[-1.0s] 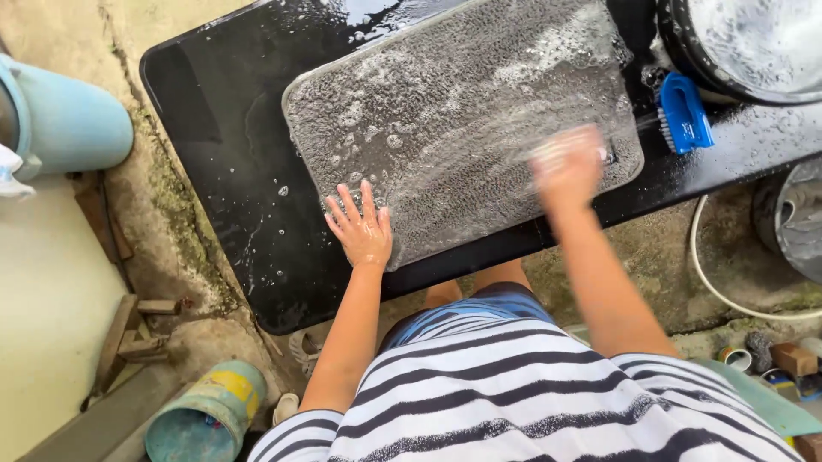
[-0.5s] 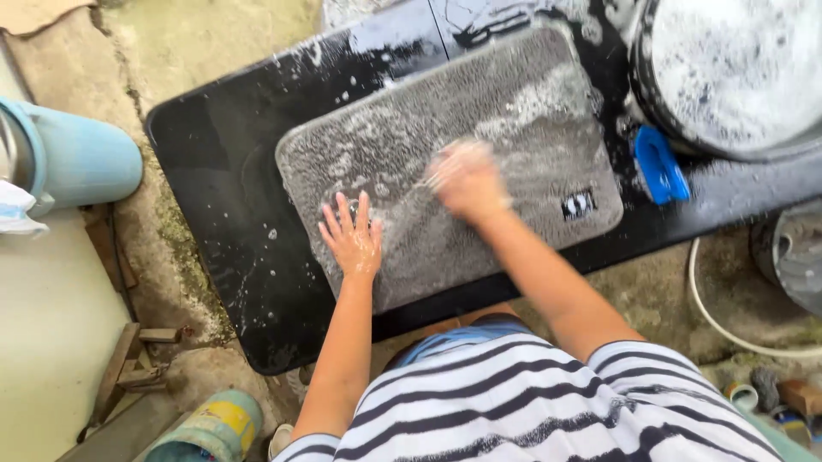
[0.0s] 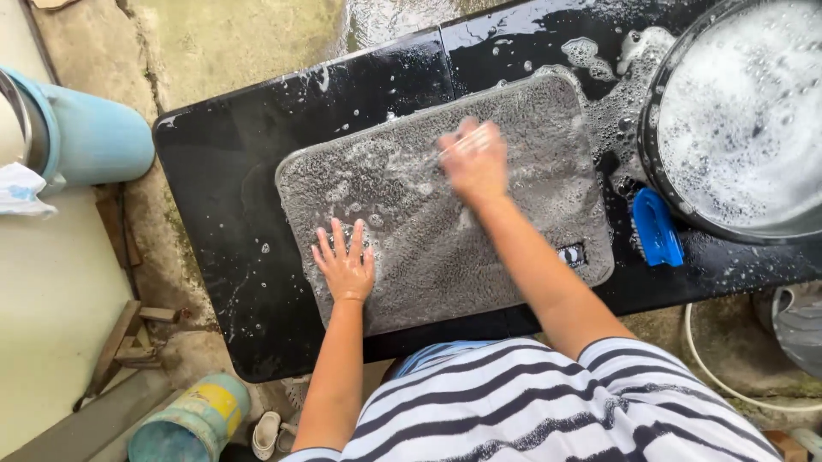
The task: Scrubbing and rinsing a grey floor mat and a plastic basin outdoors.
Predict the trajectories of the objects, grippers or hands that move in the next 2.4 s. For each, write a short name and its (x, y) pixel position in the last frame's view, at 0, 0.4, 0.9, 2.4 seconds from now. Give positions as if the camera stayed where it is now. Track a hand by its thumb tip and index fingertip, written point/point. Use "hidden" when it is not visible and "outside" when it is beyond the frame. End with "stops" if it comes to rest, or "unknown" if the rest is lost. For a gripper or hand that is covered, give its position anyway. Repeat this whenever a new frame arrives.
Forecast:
small white scrub brush: (469, 145) (401, 228) (353, 218) (524, 262)
left hand: (369, 249)/(360, 222) (362, 250)/(353, 225) (342, 275)/(328, 253) (412, 288)/(403, 260)
right hand: (466, 146)/(468, 127) (398, 241)/(393, 204) (344, 239)/(326, 224) (512, 274)/(504, 265)

